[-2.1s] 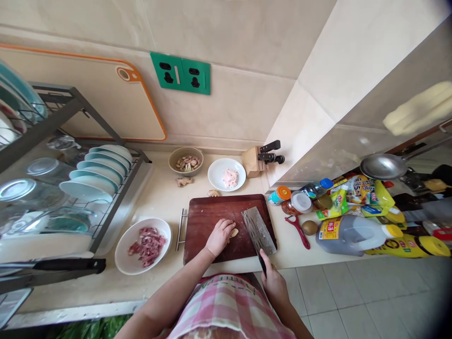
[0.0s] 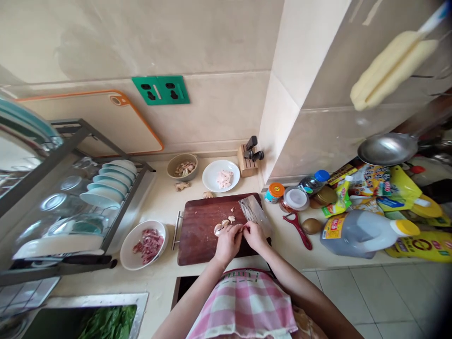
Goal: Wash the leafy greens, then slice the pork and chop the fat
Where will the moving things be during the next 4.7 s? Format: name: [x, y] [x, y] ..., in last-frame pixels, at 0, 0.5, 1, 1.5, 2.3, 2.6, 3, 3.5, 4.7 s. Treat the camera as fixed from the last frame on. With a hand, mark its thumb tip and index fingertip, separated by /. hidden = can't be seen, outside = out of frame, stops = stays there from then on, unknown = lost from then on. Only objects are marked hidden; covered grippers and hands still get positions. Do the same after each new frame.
garlic clove: [242, 228] [233, 228] [243, 232] [253, 236] [235, 222] [234, 224] [235, 223] [236, 224] [232, 223]
left hand: [241, 232]/[244, 227] [235, 233]/[234, 229] unknown
right hand: [245, 228]/[242, 229] [235, 234]/[235, 235] unknown

